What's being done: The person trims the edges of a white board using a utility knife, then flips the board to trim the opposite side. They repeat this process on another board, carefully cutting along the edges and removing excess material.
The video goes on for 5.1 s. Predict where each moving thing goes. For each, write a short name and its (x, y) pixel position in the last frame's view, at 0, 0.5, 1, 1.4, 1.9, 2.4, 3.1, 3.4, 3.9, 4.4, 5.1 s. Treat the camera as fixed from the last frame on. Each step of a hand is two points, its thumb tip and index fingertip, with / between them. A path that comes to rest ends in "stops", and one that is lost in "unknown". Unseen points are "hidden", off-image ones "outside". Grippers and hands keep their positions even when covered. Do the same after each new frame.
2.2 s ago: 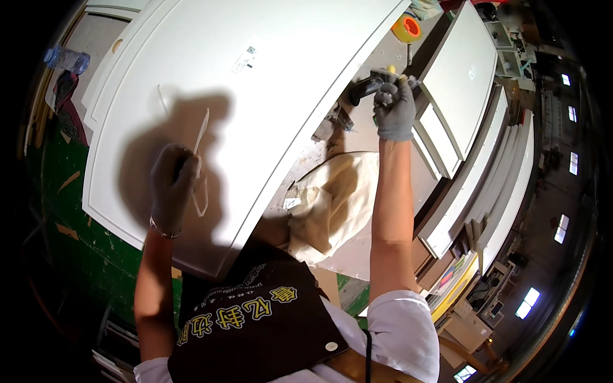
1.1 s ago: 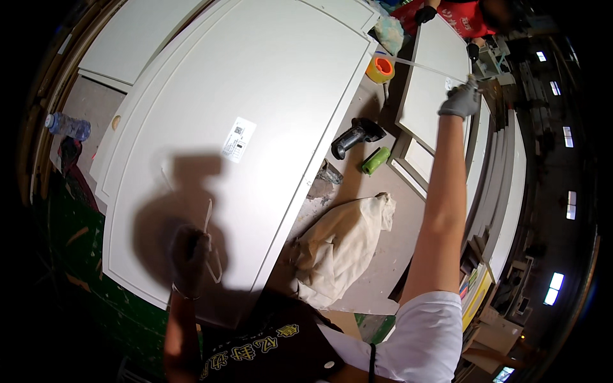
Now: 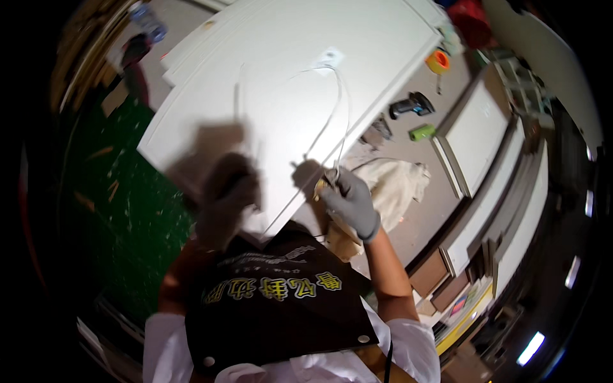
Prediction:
utility knife with yellow grip: (326, 182) (303, 215) (198, 209) (193, 183) (205, 171) (174, 181) (151, 159) (152, 157) (159, 175) (148, 156) (157, 176)
thin white edge trimming strip: (255, 168) (286, 144) (124, 109) hidden hidden hidden hidden hidden hidden hidden hidden
thin white edge trimming strip: (345, 110) (307, 159) (128, 117) hidden hidden hidden hidden hidden hidden hidden hidden
left hand: (259, 177)/(257, 172) (290, 219)/(289, 201) (106, 154)/(103, 147) (122, 178)/(124, 166) (109, 145)/(112, 141) (148, 109)/(158, 100) (161, 121)/(176, 113) (160, 130)/(173, 127) (160, 146)/(171, 139) (170, 134)/(179, 131) (161, 142)/(168, 141)
right hand: (324, 183)/(324, 177) (298, 236)/(293, 196) (192, 217)/(196, 212) (189, 185)/(191, 177) (198, 174)/(208, 161) (169, 188)/(181, 177) (145, 165)/(154, 162) (146, 164)/(156, 161) (151, 176)/(163, 179) (141, 163)/(150, 160) (151, 180)/(159, 179)

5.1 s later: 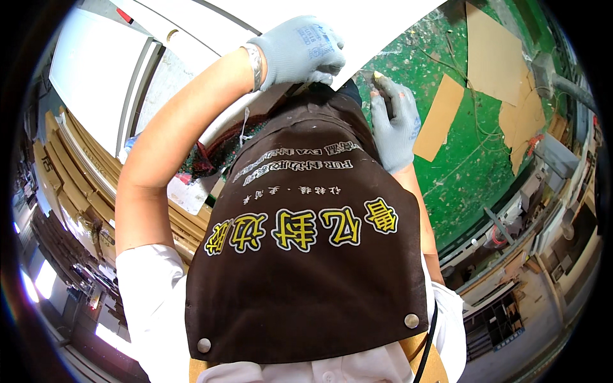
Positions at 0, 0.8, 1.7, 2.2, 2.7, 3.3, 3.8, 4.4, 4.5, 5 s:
utility knife with yellow grip: (374, 83) (371, 86) (369, 93) (373, 94) (364, 92) (345, 80) (349, 93) (364, 84) (366, 84) (373, 82)
left hand: (328, 77)/(328, 66) (329, 76)/(326, 67) (321, 71)/(326, 65) (335, 88)/(330, 77) (368, 26)/(363, 20) (311, 85)/(316, 89) (313, 85)/(314, 79) (322, 90)/(326, 83) (330, 93)/(330, 85) (349, 40)/(345, 29)
right hand: (376, 95)/(378, 79) (375, 97)/(377, 82) (374, 105)/(377, 90) (377, 106)/(380, 91) (369, 106)/(371, 90) (355, 90)/(351, 76) (363, 97)/(354, 83) (375, 94)/(370, 79) (376, 95)/(372, 80) (379, 92)/(378, 79)

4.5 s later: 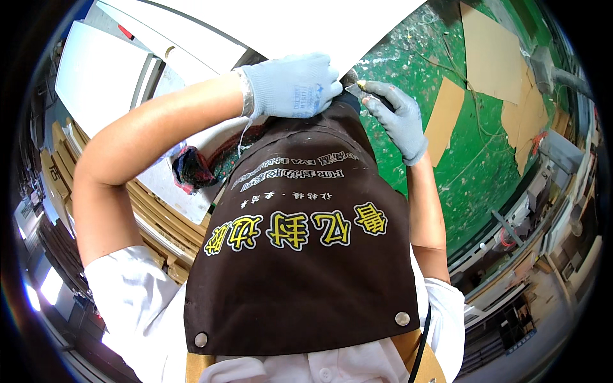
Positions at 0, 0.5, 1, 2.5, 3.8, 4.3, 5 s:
utility knife with yellow grip: (356, 90) (364, 88) (338, 94) (352, 90) (354, 92) (323, 91) (356, 82)
left hand: (321, 101)/(320, 93) (336, 48)/(331, 37) (291, 49)/(296, 38) (314, 86)/(314, 73) (314, 82)/(315, 76) (293, 68)/(297, 61) (296, 68)/(296, 62)
right hand: (367, 101)/(362, 86) (370, 98)/(369, 84) (350, 104)/(347, 90) (360, 101)/(359, 87) (360, 102)/(359, 89) (338, 99)/(331, 87) (364, 92)/(360, 76)

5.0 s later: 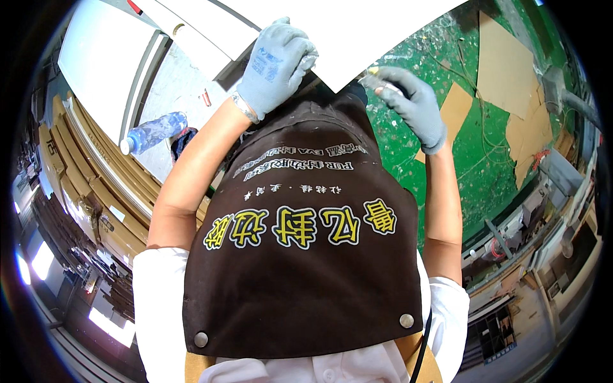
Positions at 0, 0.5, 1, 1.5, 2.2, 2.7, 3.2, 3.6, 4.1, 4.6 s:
utility knife with yellow grip: (371, 79) (348, 84) (378, 102) (388, 80) (388, 73) (387, 74) (394, 76) stops
thin white edge trimming strip: hidden hidden hidden hidden hidden outside outside (194, 0) (194, 1) outside
left hand: (310, 58)/(311, 51) (319, 73)/(315, 63) (152, 18)/(163, 16) (116, 23)/(118, 12) outside outside outside outside outside outside
right hand: (377, 91)/(375, 74) (332, 92)/(338, 100) (378, 100)/(375, 100) (391, 81)/(387, 76) (380, 72)/(372, 70) (383, 73)/(372, 70) (387, 74)/(378, 73) (387, 74)/(378, 70) (390, 71)/(380, 72) (390, 78)/(379, 72)

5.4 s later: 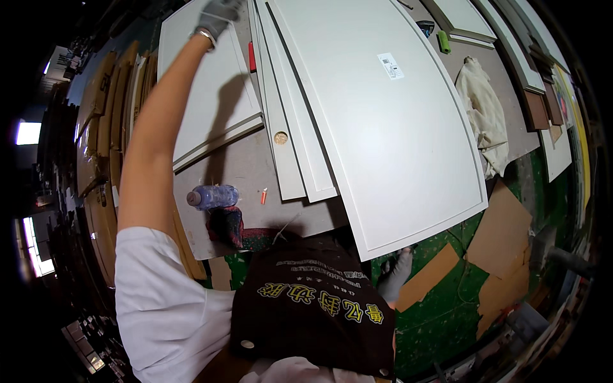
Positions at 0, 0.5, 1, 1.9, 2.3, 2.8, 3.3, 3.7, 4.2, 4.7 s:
large white board with label: (383, 110) (386, 111) (386, 113) (398, 104) (400, 107) (419, 107) (389, 125) (361, 131) (365, 142) (355, 147)
utility knife with yellow grip: hidden hidden hidden hidden hidden hidden hidden hidden (489, 86) (431, 168)
left hand: (245, 9)/(249, 9) (314, 78)/(308, 76) (305, 68)/(303, 66) (285, 52)/(283, 52) (293, 23)/(278, 22) (306, 26)/(279, 48) (234, 179)/(234, 195) (246, 237)/(258, 253) (271, 256)/(281, 259) (240, 270)/(246, 279)
right hand: (409, 249)/(401, 241) (407, 237)/(398, 240) (408, 239)/(399, 240) (446, 245)/(439, 242) (470, 239)/(462, 233) (511, 228)/(500, 226) (521, 143)/(517, 147) (477, 70)/(484, 83) (488, 83)/(482, 80) (435, 179)/(433, 162)

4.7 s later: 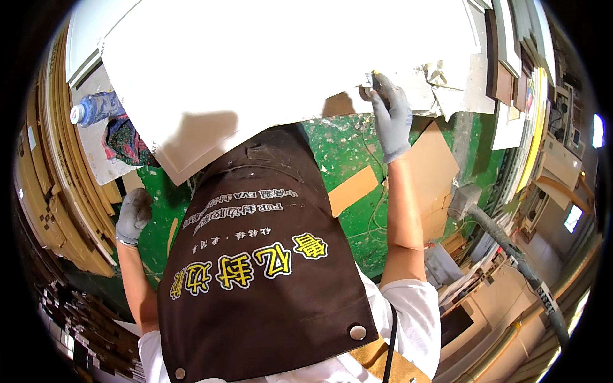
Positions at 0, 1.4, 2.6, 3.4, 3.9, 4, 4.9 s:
utility knife with yellow grip: (373, 80) (357, 82) (370, 85) (372, 80) (366, 73) stops
left hand: (140, 192)/(147, 202) (288, 129)/(289, 133) (257, 139)/(246, 146) (172, 176)/(171, 159) (160, 162)/(165, 144) (162, 162)/(167, 145) (167, 166)/(170, 152)
right hand: (374, 93)/(376, 75) (362, 96)/(360, 78) (374, 92)/(375, 79) (373, 86)/(376, 70) (379, 86)/(368, 67) (377, 87)/(364, 68) (380, 87)/(369, 70)

